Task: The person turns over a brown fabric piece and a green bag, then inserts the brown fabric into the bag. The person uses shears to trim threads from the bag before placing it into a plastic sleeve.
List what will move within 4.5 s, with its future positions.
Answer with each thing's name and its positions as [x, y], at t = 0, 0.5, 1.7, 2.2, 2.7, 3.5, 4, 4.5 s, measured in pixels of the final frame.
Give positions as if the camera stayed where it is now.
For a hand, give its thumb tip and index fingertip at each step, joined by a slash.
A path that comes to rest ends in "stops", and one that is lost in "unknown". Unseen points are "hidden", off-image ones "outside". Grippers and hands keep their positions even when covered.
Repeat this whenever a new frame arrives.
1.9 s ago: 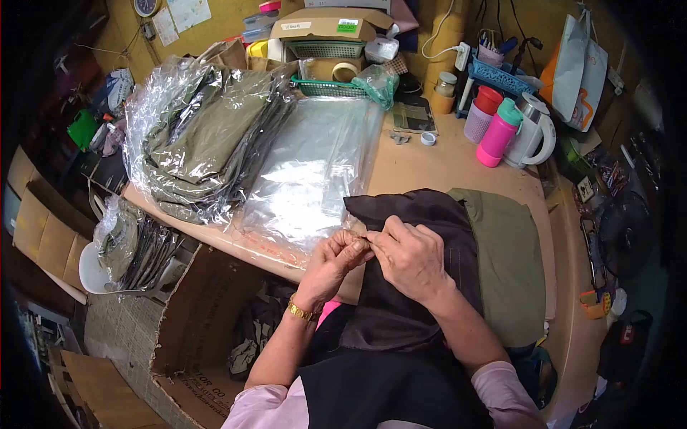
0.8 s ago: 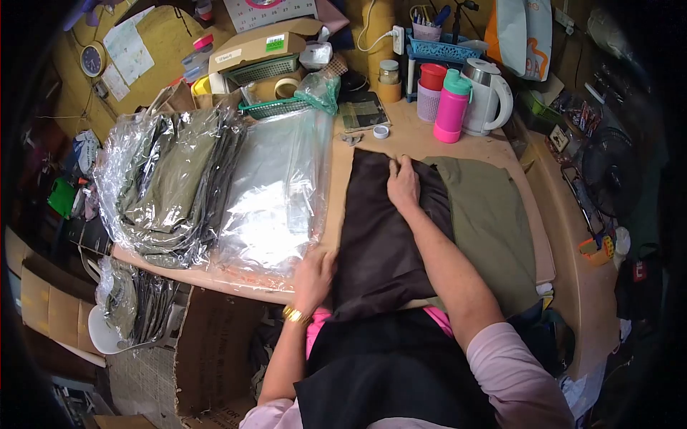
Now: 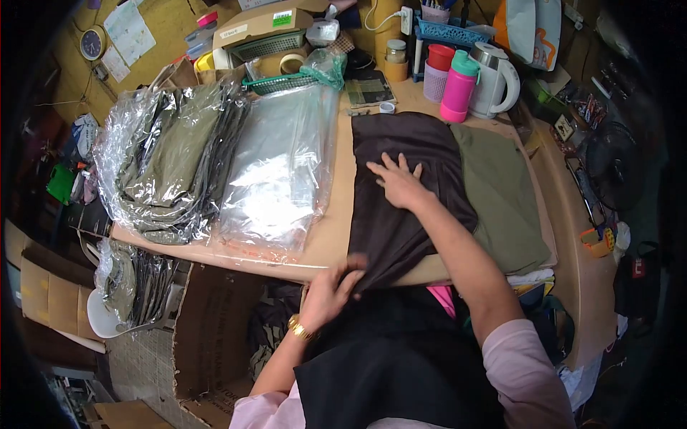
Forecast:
olive green fabric bag: [500, 198] [500, 198] [500, 198] [500, 198] [500, 198] [469, 210] [474, 211] [302, 170]
dark brown lining fabric: [406, 198] [398, 184] [401, 189] [398, 186] [398, 190] [368, 221] [366, 237] [183, 181]
black thread snips: hidden hidden [357, 246] [351, 258] [344, 274] [371, 269] hidden hidden
left hand: [360, 268]/[357, 251] [336, 280]/[347, 294] [333, 270]/[336, 273] [326, 272]/[334, 271] [331, 273]/[340, 273] [275, 281]/[280, 291] [291, 308]/[286, 315] [203, 322]/[207, 238]
right hand: [381, 180]/[371, 162] [365, 188]/[362, 179] [366, 248]/[367, 240] [357, 261]/[360, 242] [357, 275]/[364, 276] [372, 270]/[367, 252] [354, 170]/[358, 163] outside

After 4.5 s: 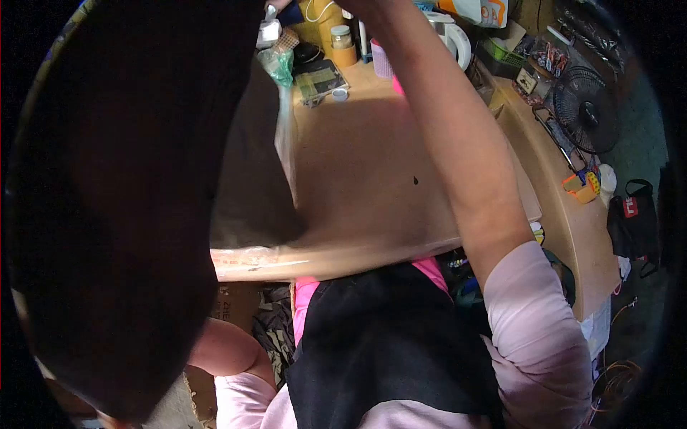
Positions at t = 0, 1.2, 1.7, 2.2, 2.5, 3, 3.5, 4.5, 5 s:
olive green fabric bag: [252, 172] [304, 168] [309, 162] [266, 106] [308, 174] [320, 143] [353, 87] [376, 115] [437, 127]
dark brown lining fabric: [129, 204] [367, 220] [371, 178] [297, 159] [374, 200] [369, 192] [348, 171] hidden hidden
left hand: [164, 322]/[153, 247] [313, 208]/[319, 200] [323, 208]/[325, 192] [286, 152]/[284, 119] [318, 221]/[312, 211] [317, 164]/[317, 159] [305, 165]/[309, 164] [407, 264]/[394, 265] [339, 193]/[296, 105]
right hand: outside [381, 210]/[379, 199] [358, 168]/[363, 150] [369, 184]/[360, 118] [395, 194]/[399, 165] [395, 213]/[384, 173] [347, 159]/[343, 126] [364, 81]/[348, 63] [435, 74]/[421, 53]

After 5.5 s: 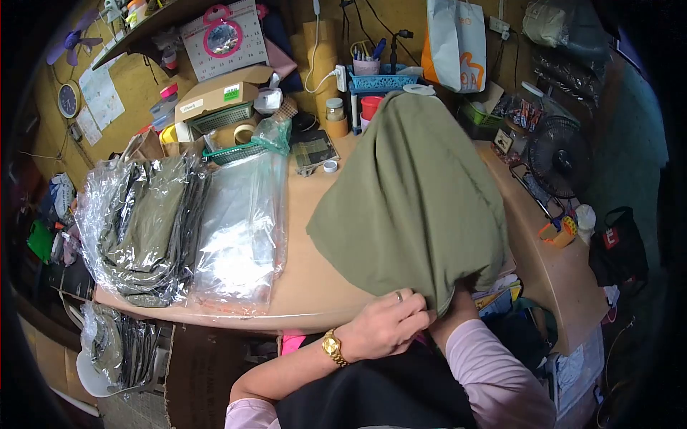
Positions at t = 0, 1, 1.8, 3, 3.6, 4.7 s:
olive green fabric bag: [413, 204] [389, 322] [356, 236] [377, 315] [414, 183] [304, 141]
left hand: [418, 320]/[423, 320] [386, 247]/[398, 249] [330, 116]/[313, 103] [354, 227]/[350, 244] [412, 295]/[392, 281] [193, 154]/[197, 154]
right hand: [406, 168]/[395, 148] [353, 258]/[342, 240] [417, 167]/[406, 154] [426, 206]/[413, 197] [407, 123]/[391, 116] [418, 109]/[433, 106]

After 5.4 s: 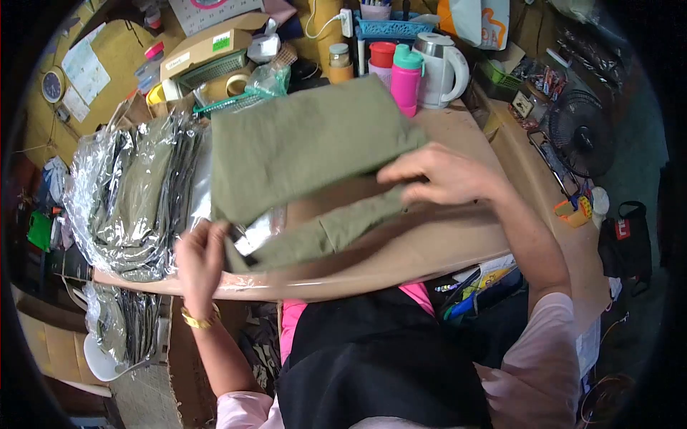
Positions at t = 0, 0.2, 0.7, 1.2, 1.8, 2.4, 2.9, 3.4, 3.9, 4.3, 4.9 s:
olive green fabric bag: [311, 150] [314, 178] [311, 184] [354, 202] [352, 202] [351, 201] [351, 196] [354, 194] [367, 191] [354, 199] [341, 202]
black thread snips: [416, 160] [416, 160] [427, 196] [436, 231] [393, 241] [384, 282] [370, 280] [355, 277] [339, 275] [387, 231] [405, 125]
left hand: [221, 221]/[220, 231] [279, 264]/[278, 257] [270, 244]/[263, 226] [298, 265]/[291, 252] [340, 262]/[336, 244] [352, 250]/[353, 242] [351, 224]/[351, 211] [299, 268]/[288, 265] [319, 271]/[310, 274] [286, 273]/[281, 276] [261, 168]/[261, 173]
right hand: [403, 195]/[385, 174] [426, 141]/[427, 134] [350, 211]/[352, 197] [435, 235]/[431, 217] [396, 241]/[389, 228] [395, 274]/[373, 256] [384, 259]/[371, 246] [362, 241]/[354, 241] [331, 268]/[328, 259] [386, 232]/[382, 221] [389, 130]/[396, 126]

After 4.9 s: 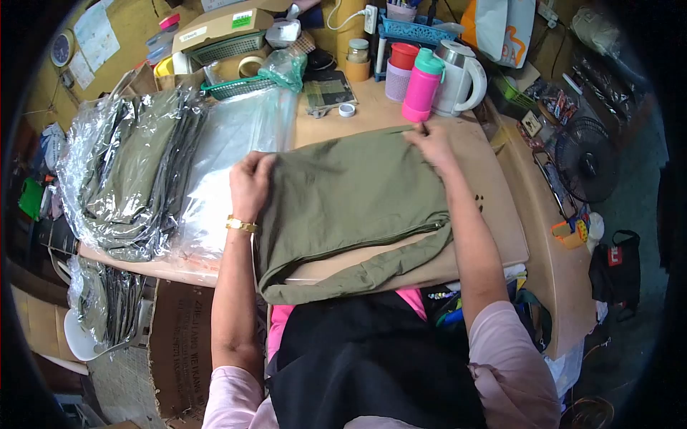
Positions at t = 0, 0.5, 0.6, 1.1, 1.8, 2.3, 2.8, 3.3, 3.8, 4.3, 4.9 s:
olive green fabric bag: [349, 198] [354, 184] [354, 187] [364, 176] [358, 183] [352, 185] [348, 186] stops
black thread snips: [420, 129] [424, 248] [431, 250] [361, 226] [384, 239] [401, 248] [387, 266] [381, 266] [382, 258] stops
left hand: [271, 153]/[270, 158] [291, 297]/[295, 253] [296, 280]/[291, 256] [298, 221]/[295, 218] [328, 243]/[344, 239] [347, 263]/[346, 248] [348, 258]/[342, 243] [327, 249]/[345, 241] [355, 261]/[348, 243] [364, 275]/[354, 253] [359, 264]/[352, 247]
right hand: [404, 132]/[410, 129] [416, 253]/[413, 240] [424, 251]/[422, 245] [352, 234]/[360, 222] [410, 213]/[413, 214] [381, 250]/[386, 250] [366, 264]/[373, 261] [354, 259]/[375, 258] [360, 247]/[374, 258] [360, 247]/[369, 251] [356, 245]/[377, 259]

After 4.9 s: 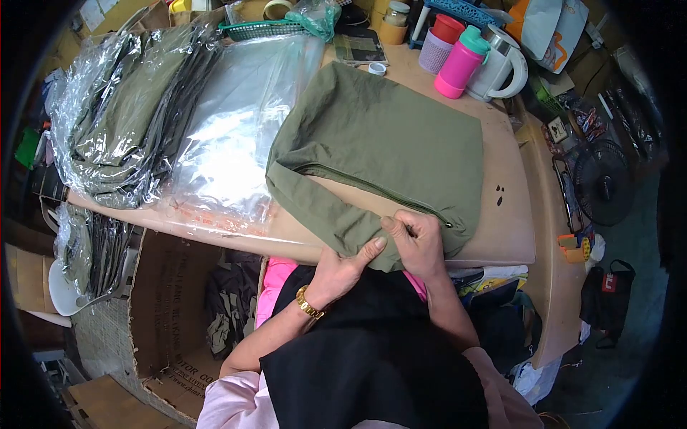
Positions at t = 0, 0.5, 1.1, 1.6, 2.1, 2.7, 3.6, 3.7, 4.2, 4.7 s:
olive green fabric bag: [378, 150] [378, 147] [401, 149] [400, 146] [373, 141] [368, 141] [377, 142] stops
black thread snips: [410, 230] [424, 224] [422, 224] [422, 215] [393, 137] stops
small grey cloth scrap: hidden hidden [357, 62] [357, 62] [357, 62] [346, 51] [385, 207] [374, 213] [370, 218] [365, 218]
left hand: [379, 237]/[370, 216] [380, 247]/[375, 226] [373, 271]/[371, 281] [363, 233]/[367, 191] [359, 240]/[379, 216] [370, 233]/[370, 204] [367, 234]/[366, 205] [366, 235]/[365, 207] [368, 237]/[369, 203] [367, 240]/[368, 204]
right hand: [381, 215]/[400, 234] [394, 210]/[395, 220] [403, 234]/[411, 216] [409, 226]/[416, 202] [391, 138]/[392, 129] [350, 48]/[354, 50] [386, 208]/[387, 200] [376, 214]/[375, 207] [379, 223]/[377, 221] [379, 222]/[377, 221]

